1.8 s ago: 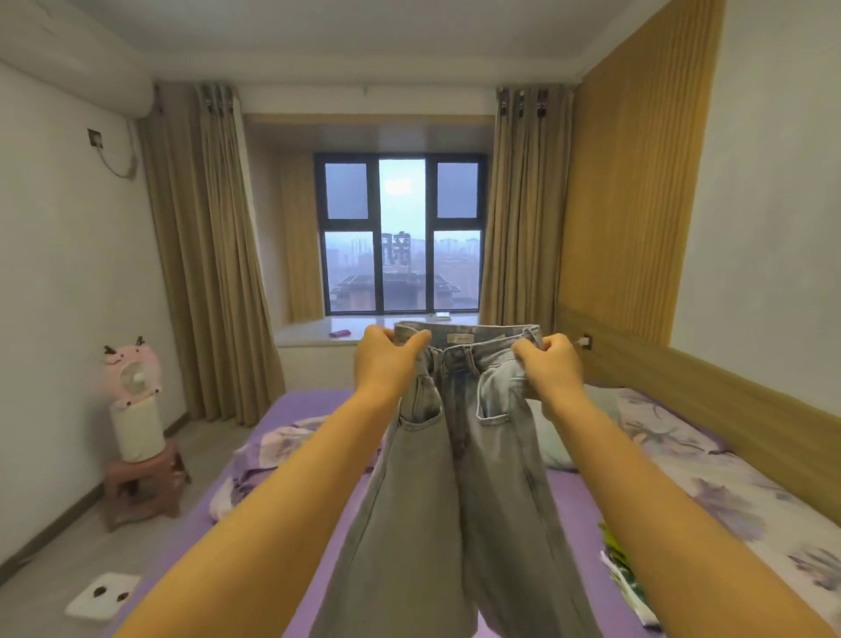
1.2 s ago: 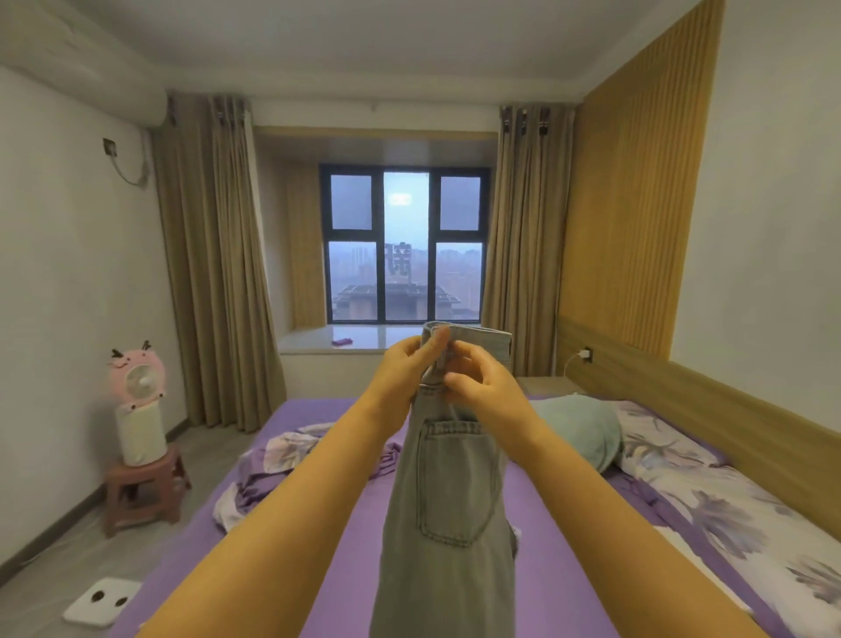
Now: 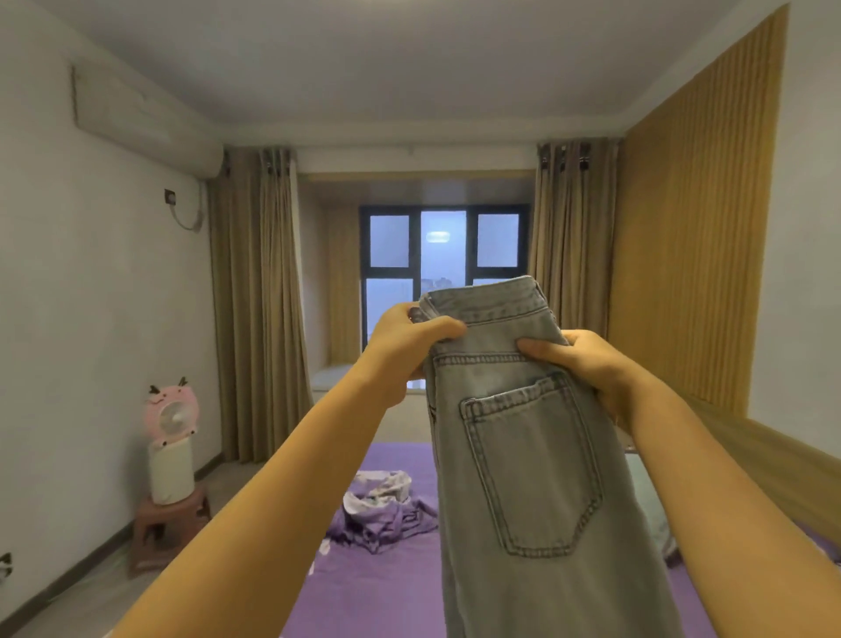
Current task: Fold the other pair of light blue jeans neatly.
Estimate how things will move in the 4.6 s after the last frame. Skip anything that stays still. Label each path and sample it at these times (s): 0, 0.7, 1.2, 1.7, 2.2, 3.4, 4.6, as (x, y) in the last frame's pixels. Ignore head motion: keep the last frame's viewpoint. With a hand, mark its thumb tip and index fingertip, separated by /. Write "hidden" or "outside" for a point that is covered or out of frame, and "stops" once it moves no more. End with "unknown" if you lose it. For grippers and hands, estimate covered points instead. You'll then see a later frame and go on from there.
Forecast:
light blue jeans: (539, 487) outside outside outside outside outside outside
left hand: (461, 325)/(456, 320) outside outside outside outside outside outside
right hand: (518, 345)/(516, 353) outside/(421, 628) outside outside outside outside outside

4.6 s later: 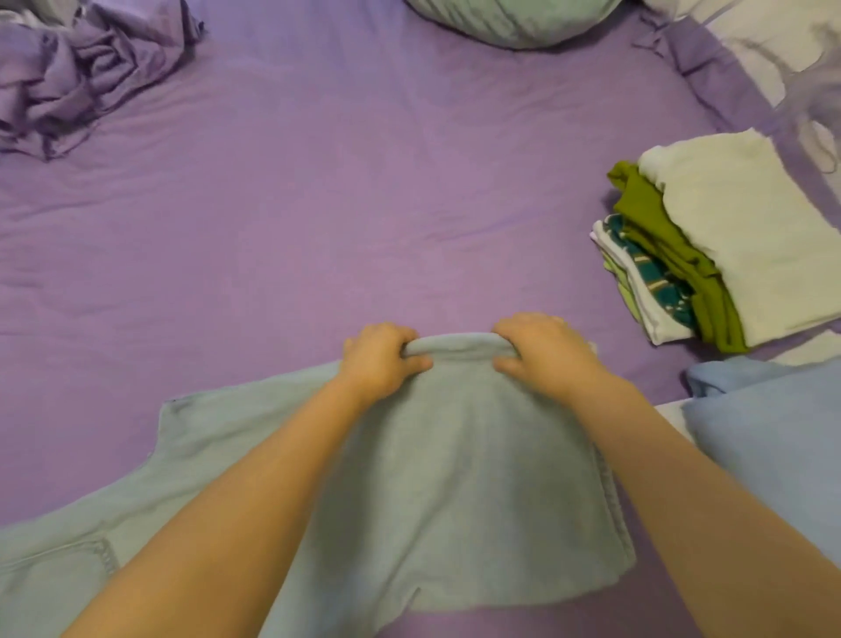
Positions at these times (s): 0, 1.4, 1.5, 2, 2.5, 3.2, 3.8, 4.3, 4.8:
light blue jeans: (374, 493) (226, 551) (225, 558) (278, 550) (289, 530) (317, 504) (259, 529) (264, 542) (286, 520)
left hand: (430, 358)/(414, 358) (359, 476)/(336, 410) (409, 494)/(414, 439) (493, 520)/(483, 469) (517, 476)/(494, 426) (537, 438)/(500, 369) (354, 486)/(278, 453) (463, 482)/(438, 409) (515, 449)/(504, 395)
right hand: (495, 358)/(496, 340) (508, 510)/(559, 482) (516, 504)/(533, 499) (593, 473)/(623, 473) (545, 305)/(579, 299) (517, 375)/(517, 344) (567, 517)/(538, 459) (509, 454)/(504, 431) (622, 456)/(613, 394)

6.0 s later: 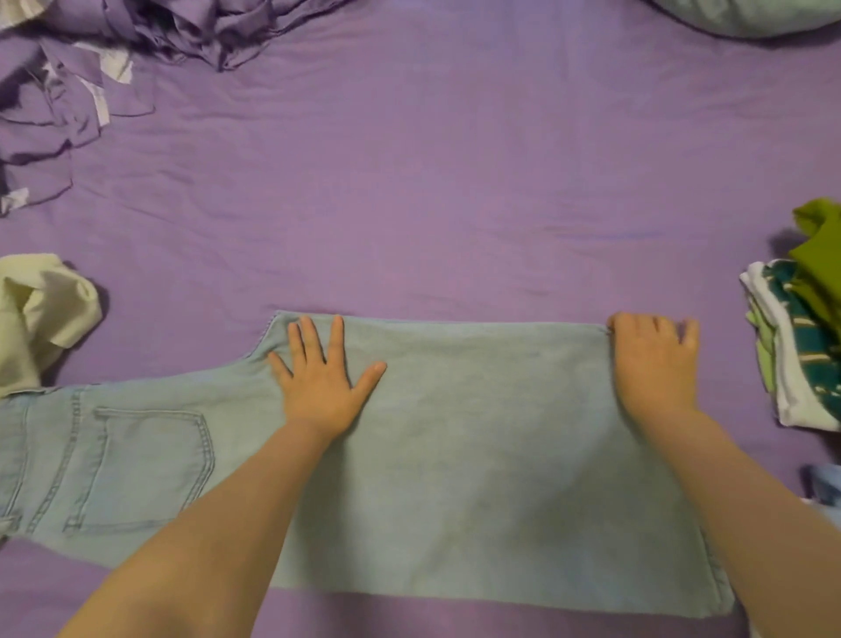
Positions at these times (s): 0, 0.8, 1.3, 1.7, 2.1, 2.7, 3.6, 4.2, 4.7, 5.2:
light blue jeans: (361, 467) (318, 449) (261, 449) (245, 459) (244, 552) (425, 471) (439, 467) (354, 540) (536, 511) (570, 460)
left hand: (380, 360)/(332, 316) (249, 458)/(247, 414) (62, 414)/(69, 365) (51, 450)/(30, 428) (157, 376)/(185, 409) (332, 478)/(330, 425) (331, 462)/(328, 412) (197, 394)/(255, 355) (451, 439)/(440, 381) (566, 478)/(556, 412)
right hand: (638, 346)/(627, 332) (302, 457)/(324, 416) (180, 481)/(184, 421) (167, 483)/(182, 416) (95, 483)/(194, 395) (372, 461)/(400, 401) (369, 463)/(397, 422) (170, 502)/(244, 399) (654, 500)/(692, 391) (653, 443)/(695, 406)

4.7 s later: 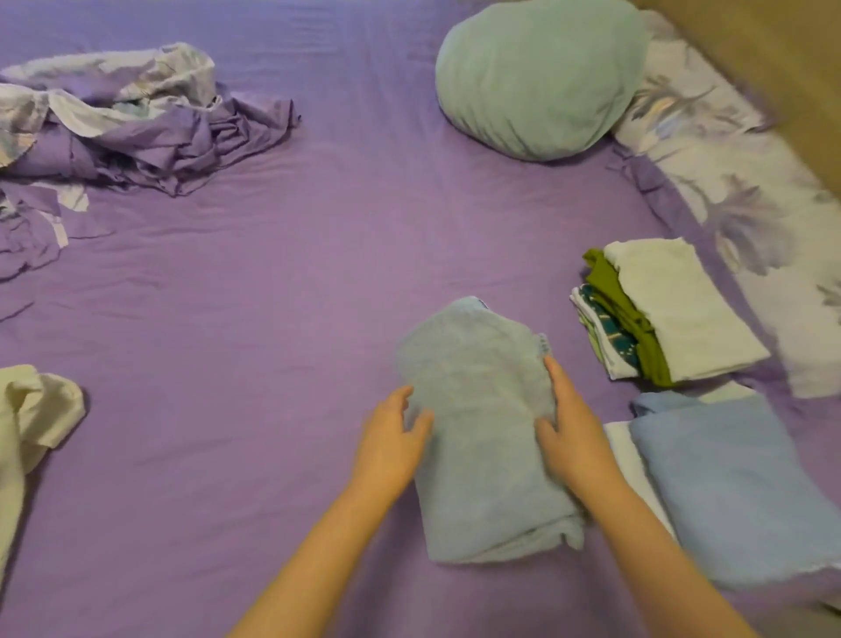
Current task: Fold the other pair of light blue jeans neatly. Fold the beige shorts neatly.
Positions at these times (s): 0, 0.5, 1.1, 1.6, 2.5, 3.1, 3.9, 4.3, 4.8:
light blue jeans: (486, 434) (487, 436) (483, 438) (544, 453) (716, 488) (692, 478) (722, 434) stops
left hand: (430, 409)/(414, 381) (501, 440)/(486, 399) (468, 444)/(413, 415) (516, 471)/(511, 447) (759, 510)/(754, 444) (771, 530)/(722, 454) outside outside outside
right hand: (544, 416)/(545, 352) (548, 407)/(565, 379) (540, 418)/(570, 404) (629, 446)/(631, 430) (826, 485)/outside (741, 464)/(737, 418) (642, 628)/(620, 595) outside outside

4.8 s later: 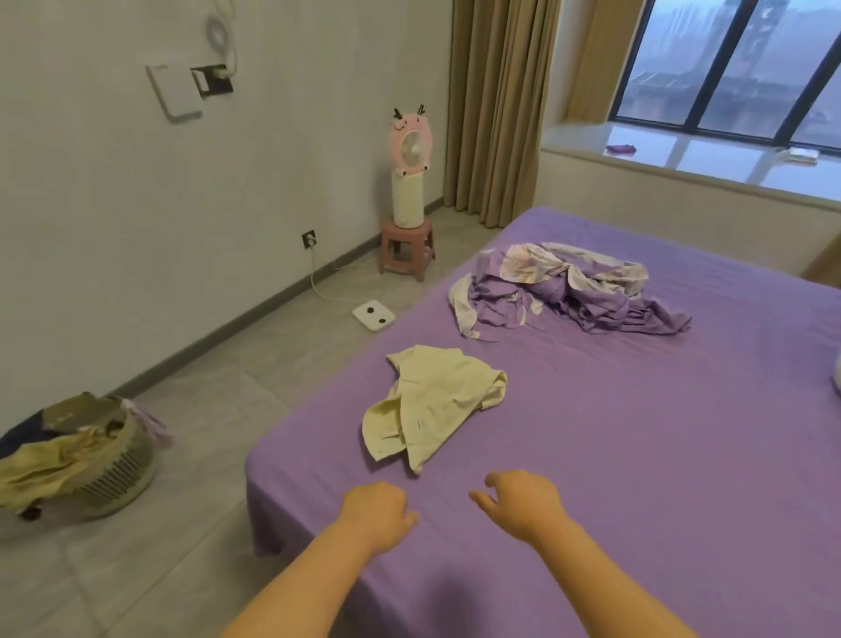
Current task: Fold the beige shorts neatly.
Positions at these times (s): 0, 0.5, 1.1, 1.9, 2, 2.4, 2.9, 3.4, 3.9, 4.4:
beige shorts: (430, 399) (430, 399) (438, 415) (505, 386) (518, 385) (608, 447) (651, 501) (639, 601) (616, 592) (606, 593)
left hand: (414, 507)/(391, 513) (387, 415)/(380, 423) (388, 400)/(387, 394) (463, 312)/(471, 314) (485, 304)/(485, 308) (567, 311)/(564, 320) (626, 350)/(599, 379) (635, 400)/(602, 418) (617, 443)/(611, 440) (625, 467)/(630, 466)
right hand: (471, 485)/(490, 482) (429, 412)/(445, 426) (402, 418)/(407, 409) (584, 360)/(579, 357) (629, 359)/(626, 358) outside outside outside (756, 531)/(763, 536) (710, 523)/(718, 508)

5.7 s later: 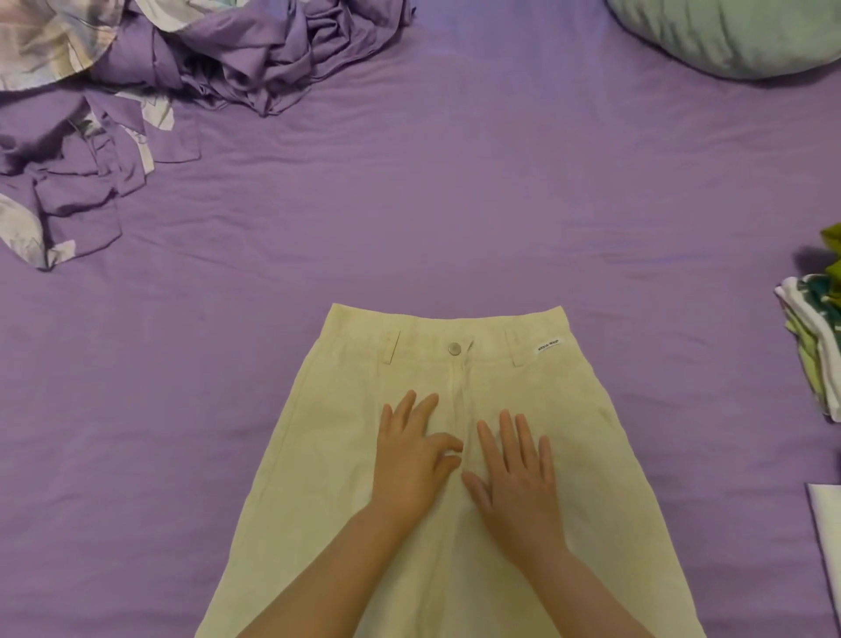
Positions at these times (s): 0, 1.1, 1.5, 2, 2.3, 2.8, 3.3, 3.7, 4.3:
beige shorts: (453, 487) (454, 490) (454, 482) (452, 465) (454, 458) (452, 442) stops
left hand: (460, 447)/(464, 442) (454, 442)/(454, 446) (459, 399)/(457, 400) (453, 351)/(455, 349) (454, 346)/(445, 319) (457, 342)/(445, 352) (443, 336)/(433, 343) (474, 348)/(446, 356) (465, 332)/(469, 342)
right hand: (472, 470)/(487, 441) (461, 458)/(489, 405) (455, 456)/(487, 395) (454, 455)/(482, 392) (473, 406)/(477, 386) (474, 338)/(466, 338) (464, 343)/(463, 347) (463, 335)/(459, 334) (474, 321)/(470, 339)

